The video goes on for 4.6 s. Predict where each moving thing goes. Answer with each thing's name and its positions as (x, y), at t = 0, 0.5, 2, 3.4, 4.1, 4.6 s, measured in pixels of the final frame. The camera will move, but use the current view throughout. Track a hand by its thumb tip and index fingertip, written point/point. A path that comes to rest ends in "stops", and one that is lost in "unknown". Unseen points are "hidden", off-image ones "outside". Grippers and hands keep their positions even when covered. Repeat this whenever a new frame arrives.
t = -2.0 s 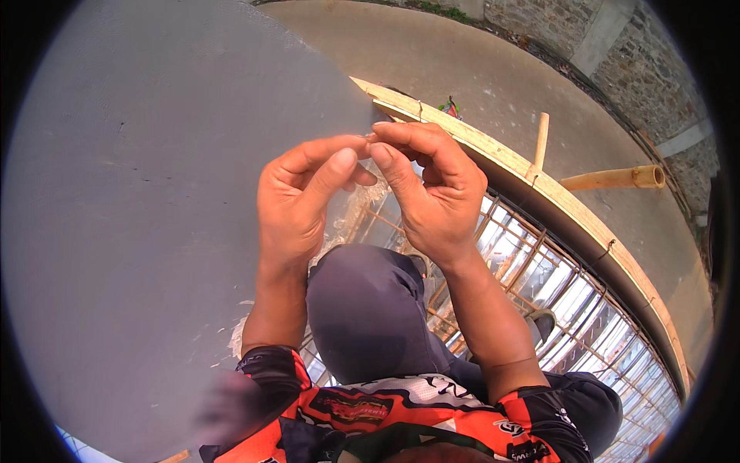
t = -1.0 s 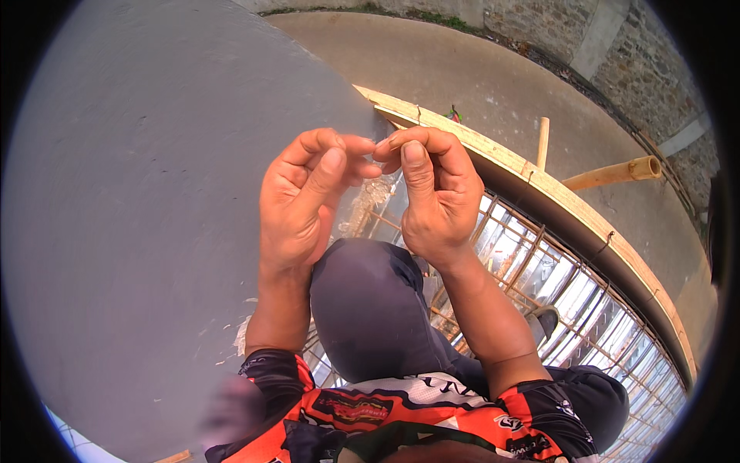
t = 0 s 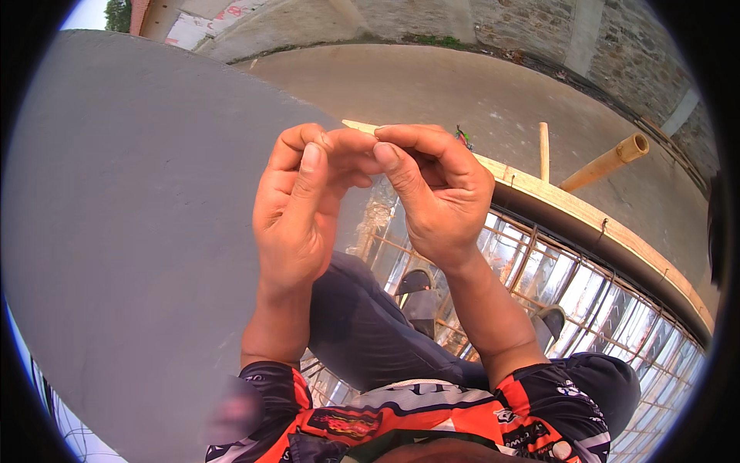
left hand: (303, 150)/(328, 143) (338, 169)/(336, 154) (426, 198)/(425, 194) (430, 210)/(426, 207) (418, 210)/(412, 209) (413, 180)/(404, 171)
right hand: (377, 155)/(378, 132) (391, 150)/(395, 144) (426, 189)/(431, 180) (436, 235)/(429, 226) (436, 204)/(441, 194) (424, 204)/(428, 201)

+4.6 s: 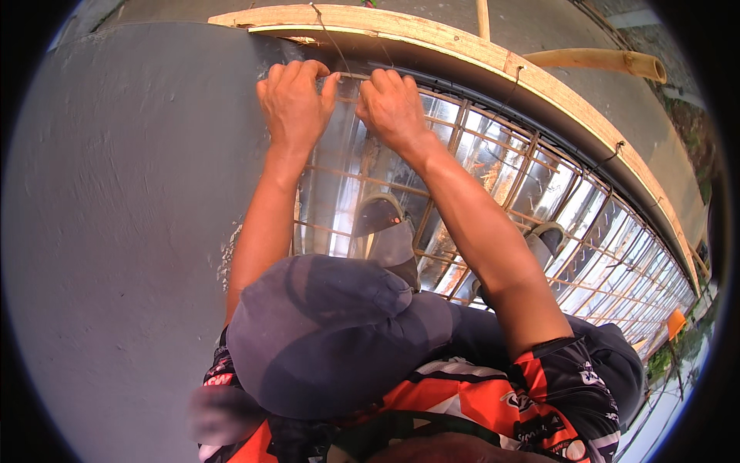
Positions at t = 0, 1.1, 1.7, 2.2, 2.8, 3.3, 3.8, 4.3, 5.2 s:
thin metal tie wire: (338, 49) (345, 55) (348, 58) (349, 51) (355, 62) (355, 54) (345, 41) (336, 44) (337, 42)
left hand: (340, 73)/(322, 62) (370, 82)/(349, 67) (355, 81)/(347, 73) (362, 79)/(366, 62) (370, 81)/(365, 80) (355, 59)/(345, 65) (355, 56)/(359, 53) (343, 66)/(355, 66) (339, 46)/(355, 49)
right hand: (360, 102)/(367, 97) (360, 70)/(369, 69) (365, 61)/(359, 54) (358, 54)/(355, 50) (382, 79)/(380, 78) (366, 58)/(368, 49) (350, 41)/(344, 48) (343, 77)/(337, 59) (357, 52)/(344, 58)

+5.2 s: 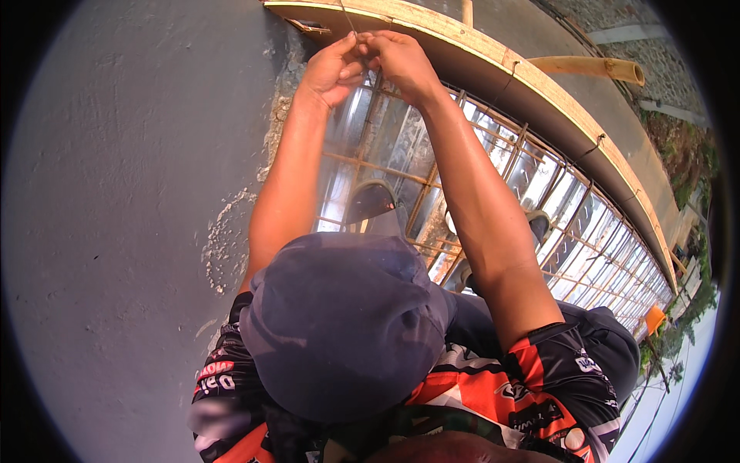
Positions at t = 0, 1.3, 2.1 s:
right hand: (370, 39)/(355, 44) (364, 28)/(362, 33) (362, 14)/(369, 8)

